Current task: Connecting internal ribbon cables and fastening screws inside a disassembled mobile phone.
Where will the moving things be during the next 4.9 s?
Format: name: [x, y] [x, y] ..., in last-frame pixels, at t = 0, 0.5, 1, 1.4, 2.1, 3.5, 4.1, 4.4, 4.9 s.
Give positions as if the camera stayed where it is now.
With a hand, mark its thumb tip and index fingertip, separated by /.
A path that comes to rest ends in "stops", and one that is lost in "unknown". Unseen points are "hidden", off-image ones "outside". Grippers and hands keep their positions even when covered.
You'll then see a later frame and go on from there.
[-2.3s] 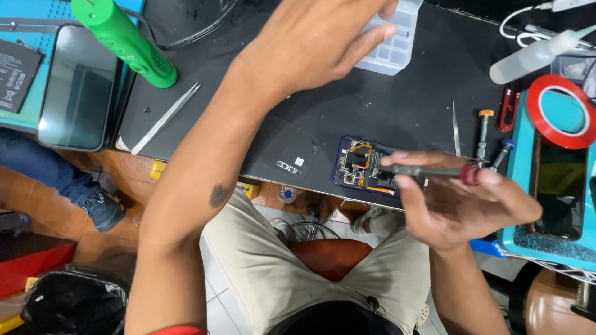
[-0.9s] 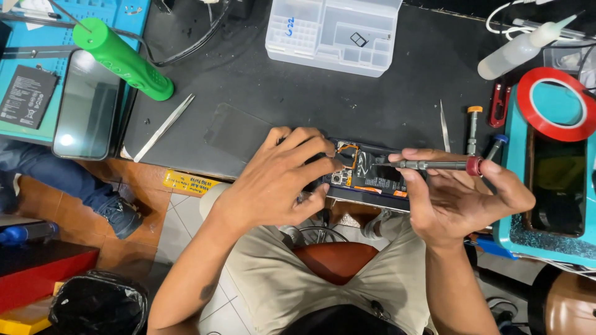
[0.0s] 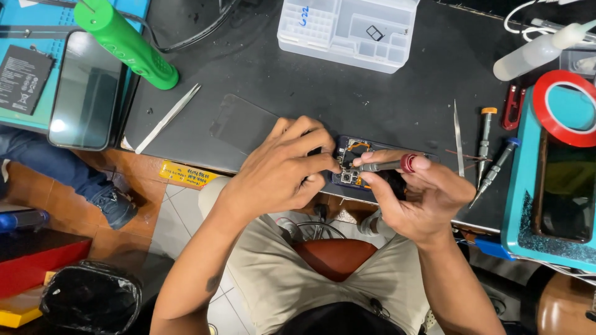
red-capped precision screwdriver: [384, 166] [379, 167] [359, 169] [366, 159] [360, 166] [543, 188] [535, 196] [530, 195] [516, 190]
left hand: [316, 165]/[333, 170] [314, 167]/[330, 170] [315, 168]/[321, 173] [314, 167]/[326, 173] [315, 169]/[332, 172] [363, 137]/[348, 138] [358, 96]/[356, 100] [363, 98]/[374, 84] [386, 109]/[373, 91]
right hand: [365, 173]/[417, 170] [361, 175]/[409, 167] [350, 176]/[364, 164] [341, 176]/[379, 161] [352, 177]/[373, 161] [510, 183]/outside [505, 186]/[586, 209] [501, 185]/[581, 210] [485, 184]/[566, 202]

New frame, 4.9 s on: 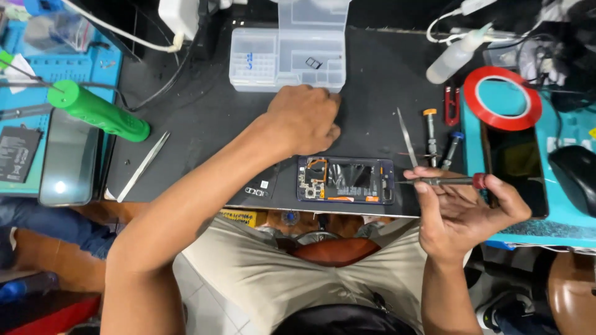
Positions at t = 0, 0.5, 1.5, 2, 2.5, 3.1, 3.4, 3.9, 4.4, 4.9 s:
red-capped precision screwdriver: [445, 181] [438, 179] [438, 177] [444, 234] [436, 264] [437, 276] [441, 274] [442, 274] [425, 267] [400, 217]
left hand: [338, 127]/[326, 113] [325, 124]/[317, 119] [303, 103]/[315, 98] [319, 201]/[306, 196] [322, 235]/[315, 233] [333, 245]/[307, 256] [339, 240]/[306, 246] [340, 242]/[290, 249] [339, 233]/[320, 242] [321, 198]/[279, 198]
right hand: [424, 179]/[482, 185] [419, 175]/[471, 179] [419, 173]/[471, 175] [410, 218]/[475, 234] [407, 275]/[400, 234] [402, 271]/[402, 243] [408, 275]/[406, 238] [414, 268]/[411, 241] [391, 266]/[392, 240] [371, 218]/[365, 195]

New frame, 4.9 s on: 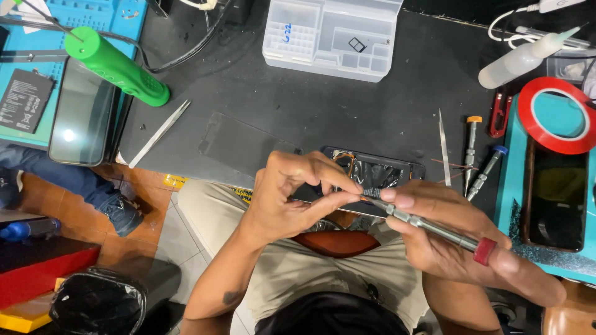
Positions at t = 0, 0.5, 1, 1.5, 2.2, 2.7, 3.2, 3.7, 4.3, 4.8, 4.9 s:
red-capped precision screwdriver: [432, 228] [396, 197] [368, 193] [357, 193] [360, 194] [354, 191] [357, 190] [350, 192] [381, 189] [415, 187] [439, 165]
left hand: [353, 197]/[307, 191] [343, 212]/[309, 171] [322, 196]/[303, 166] [324, 196]/[305, 163] [331, 196]/[328, 160] [328, 197]/[324, 167] [329, 199]/[321, 169] [327, 198]/[316, 173] [331, 197]/[329, 173] [325, 184]/[323, 182] [327, 180]/[321, 178]
right hand: [398, 224]/[397, 199] [381, 213]/[426, 191] [352, 197]/[387, 194] [347, 198]/[369, 201] [350, 199]/[362, 197] [353, 192]/[359, 188] [348, 199]/[371, 188] [348, 201]/[367, 190] [364, 186]/[408, 180] [389, 172]/[462, 202] [414, 157]/[492, 184]

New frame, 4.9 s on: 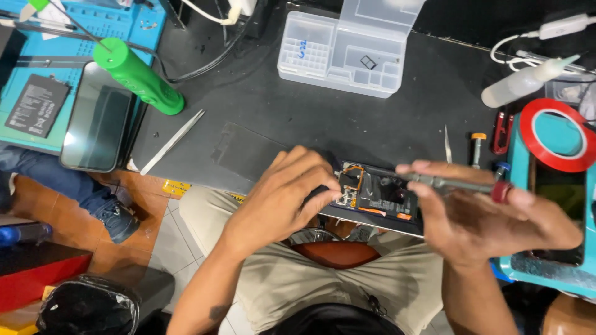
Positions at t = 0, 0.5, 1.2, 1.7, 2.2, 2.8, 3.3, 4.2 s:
red-capped precision screwdriver: [453, 184] [499, 191] [516, 199] [502, 196] [418, 257] [409, 281] [416, 279] [424, 211]
left hand: [339, 194]/[333, 192] [354, 123]/[352, 132] [354, 122]/[369, 121] [328, 157]/[312, 157] [338, 244]/[329, 245] [351, 249]/[335, 256] [350, 248]/[342, 248] [366, 246]/[368, 219]
right hand: [426, 175]/[508, 205] [468, 183]/[546, 203] [483, 191]/[565, 209] [472, 186]/[550, 204] [448, 277]/[446, 262] [411, 283]/[370, 260] [383, 269]/[377, 254] [403, 213]/[476, 218]

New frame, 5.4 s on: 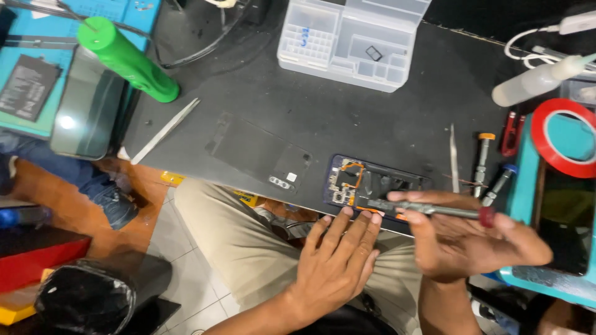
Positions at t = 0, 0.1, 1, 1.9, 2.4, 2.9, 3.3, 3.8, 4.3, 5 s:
red-capped precision screwdriver: [434, 209] [415, 216] [492, 221] [468, 194] [454, 201] [430, 203] [394, 207] [401, 211] [420, 216] [423, 231]
left hand: [377, 249]/[378, 219] [375, 249]/[375, 220] [371, 253]/[373, 226] [348, 207]/[349, 163] [348, 209]/[346, 171] [354, 214]/[351, 175] [355, 217]/[348, 172] [353, 215]/[347, 174] [353, 216]/[348, 175] [352, 214]/[347, 178]
right hand: [417, 205]/[484, 214] [398, 214]/[472, 230] [475, 208]/[556, 236] [438, 195]/[523, 204] [422, 208]/[507, 201] [404, 210]/[489, 210] [371, 213]/[427, 205] [383, 227]/[414, 203] [456, 222]/[395, 201] [406, 235]/[398, 209]

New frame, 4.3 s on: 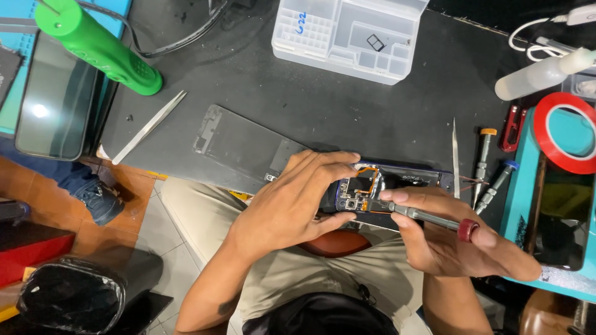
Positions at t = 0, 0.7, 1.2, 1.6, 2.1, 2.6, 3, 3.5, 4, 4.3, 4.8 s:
red-capped precision screwdriver: [426, 217] [428, 231] [439, 227] [433, 224] [390, 223] [404, 215] [416, 205] [433, 202] [460, 199] [453, 199] [434, 204]
left hand: [356, 216]/[351, 174] [356, 214]/[350, 177] [356, 211]/[351, 177] [356, 210]/[351, 177] [353, 213]/[350, 176] [352, 212]/[348, 176] [352, 212]/[347, 176] [351, 212]/[347, 177] [352, 210]/[344, 175] [353, 214]/[347, 172] [356, 176]/[349, 180]
right hand: [467, 224]/[400, 200] [410, 235]/[403, 208] [410, 227]/[492, 251] [402, 228]/[488, 238] [363, 219]/[367, 202] [438, 223]/[378, 196] [456, 214]/[388, 186] [423, 230]/[438, 189] [502, 210]/[426, 178] [501, 210]/[422, 178] [484, 219]/[405, 183]

